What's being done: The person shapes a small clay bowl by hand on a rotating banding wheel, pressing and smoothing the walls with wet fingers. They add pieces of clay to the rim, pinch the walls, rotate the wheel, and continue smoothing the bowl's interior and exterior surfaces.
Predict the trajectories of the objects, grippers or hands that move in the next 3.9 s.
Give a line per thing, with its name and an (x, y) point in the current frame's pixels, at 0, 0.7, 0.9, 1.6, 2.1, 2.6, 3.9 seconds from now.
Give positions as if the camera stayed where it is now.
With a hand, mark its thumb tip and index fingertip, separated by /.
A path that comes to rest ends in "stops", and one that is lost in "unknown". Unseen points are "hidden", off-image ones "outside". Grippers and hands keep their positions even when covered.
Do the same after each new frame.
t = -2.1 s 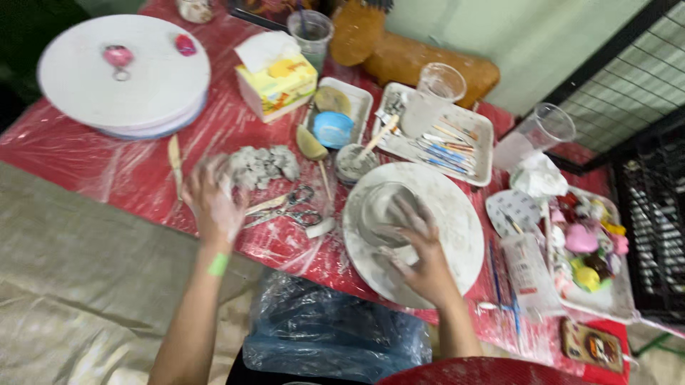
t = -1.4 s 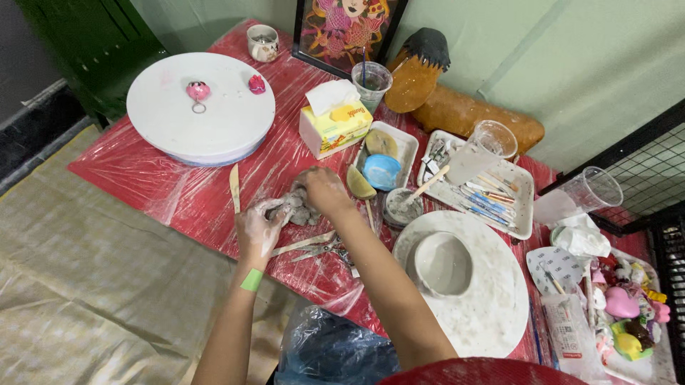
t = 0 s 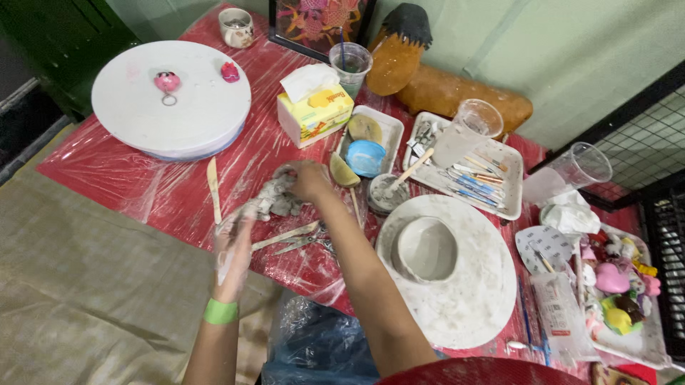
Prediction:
small strip of gray clay: hidden (359, 296) (393, 306) (411, 279) (407, 275) (403, 284) (407, 274)
left hand: (249, 213)/(255, 203) (353, 307)/(352, 289) (387, 318)/(389, 304) (392, 286)/(405, 271) (391, 283)/(399, 272) (390, 290)/(397, 283) (390, 276)/(397, 266)
right hand: (280, 187)/(274, 173) (362, 316)/(368, 296) (393, 320)/(396, 309) (421, 299)/(431, 285) (397, 287)/(414, 269) (403, 298)/(411, 288) (410, 290)/(416, 272)

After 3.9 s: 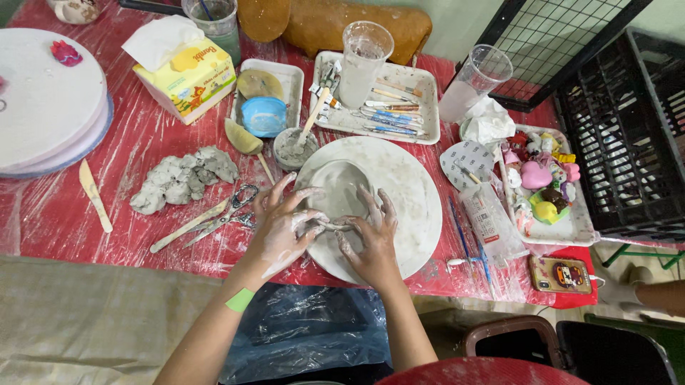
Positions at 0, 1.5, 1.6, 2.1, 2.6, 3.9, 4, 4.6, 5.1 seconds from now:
left hand: (317, 233)/(321, 221) (311, 241)/(316, 226) (319, 247)/(319, 228) (320, 246)/(329, 233) (322, 246)/(326, 228) (338, 243)/(336, 224) (339, 239)/(334, 223) (338, 245)/(342, 212) (324, 246)/(329, 220)
right hand: (341, 241)/(341, 222) (338, 246)/(337, 220) (346, 246)/(345, 225) (345, 245)/(344, 228) (349, 251)/(348, 223) (353, 237)/(350, 219) (354, 230)/(349, 217) (358, 235)/(356, 220) (357, 240)/(352, 222)

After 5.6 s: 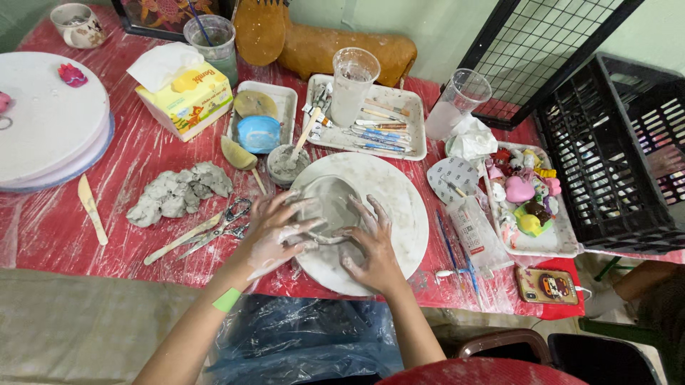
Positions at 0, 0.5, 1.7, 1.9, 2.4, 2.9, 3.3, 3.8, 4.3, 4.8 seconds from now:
left hand: (306, 248)/(321, 223) (306, 242)/(313, 235) (302, 248)/(310, 234) (304, 244)/(313, 234) (302, 230)/(301, 194) (288, 231)/(299, 208) (287, 228)/(296, 206) (293, 241)/(304, 216) (299, 246)/(303, 221) (315, 259)/(315, 239)
right hand: (341, 257)/(340, 236) (337, 250)/(334, 236) (336, 257)/(336, 235) (322, 246)/(328, 229) (362, 66)/(369, 52) (348, 79)/(347, 82) (367, 128)/(369, 120) (317, 248)/(322, 235) (338, 262)/(339, 244) (343, 263)/(338, 243)

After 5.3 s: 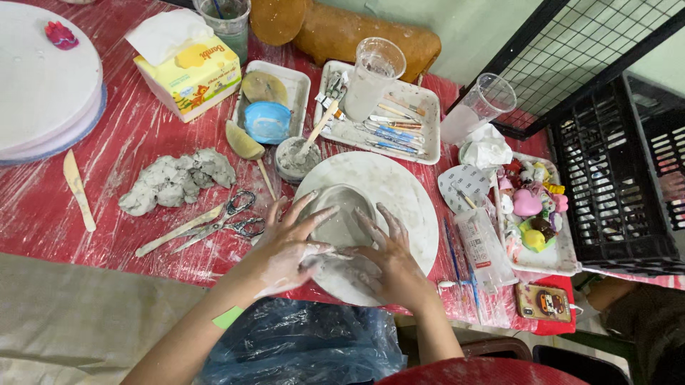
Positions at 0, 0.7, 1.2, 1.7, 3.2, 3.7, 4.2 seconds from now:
left hand: (319, 268)/(330, 254) (339, 267)/(356, 253) (325, 267)/(341, 241) (304, 254)/(310, 241) (325, 257)/(325, 247) (320, 256)/(321, 241) (325, 261)/(330, 230)
right hand: (359, 273)/(347, 254) (359, 258)/(360, 240) (348, 265)/(352, 247) (356, 266)/(350, 249) (348, 263)/(352, 256) (329, 272)/(331, 245) (336, 276)/(340, 248)

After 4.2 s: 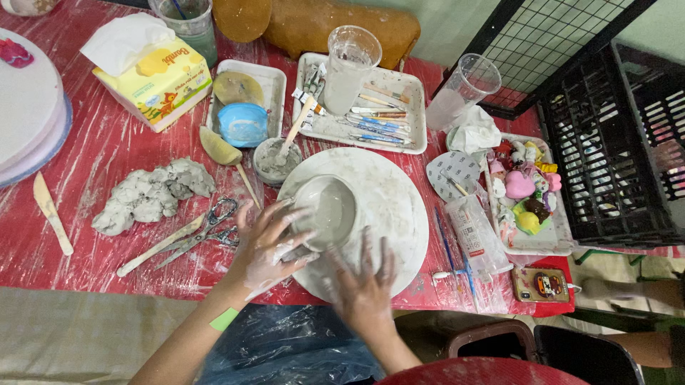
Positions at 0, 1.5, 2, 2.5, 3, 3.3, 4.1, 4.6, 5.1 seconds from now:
small gray clay bowl: (324, 213) (325, 227) (326, 228) stops
left hand: (315, 263)/(316, 232) (323, 283)/(282, 218) (330, 284)/(285, 216) (325, 277)/(283, 219) (327, 279)/(326, 267) (327, 280)/(324, 271) (321, 282)/(322, 269) (351, 277)/(354, 261) (337, 277)/(335, 265)
right hand: (328, 276)/(329, 249) (321, 271)/(321, 257) (354, 268)/(352, 260) (317, 287)/(317, 267) (335, 285)/(340, 261) (347, 288)/(352, 263) (329, 291)/(341, 263) (357, 272)/(359, 244) (352, 277)/(353, 254)

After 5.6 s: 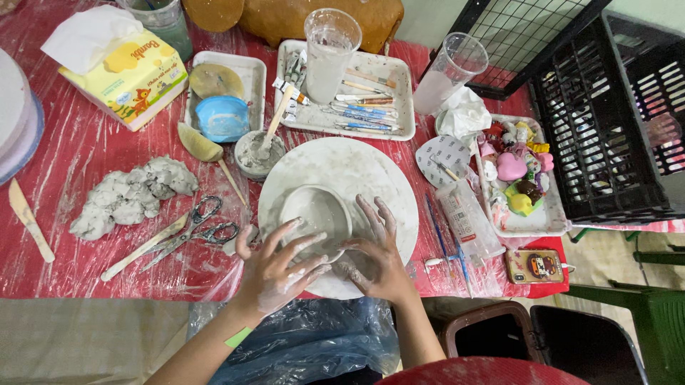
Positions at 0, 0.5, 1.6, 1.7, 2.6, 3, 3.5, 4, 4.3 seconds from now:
left hand: (325, 269)/(323, 259) (307, 276)/(311, 261) (283, 262)/(283, 205) (282, 260)/(283, 202) (281, 263)/(274, 196) (306, 274)/(303, 249) (330, 279)/(325, 267) (311, 292)/(315, 251) (306, 283)/(305, 240)
right hand: (343, 266)/(343, 248) (339, 269)/(336, 254) (288, 265)/(305, 246) (294, 263)/(306, 246) (310, 270)/(314, 238) (332, 274)/(329, 240) (339, 270)/(343, 228) (334, 271)/(342, 225) (344, 277)/(344, 230)

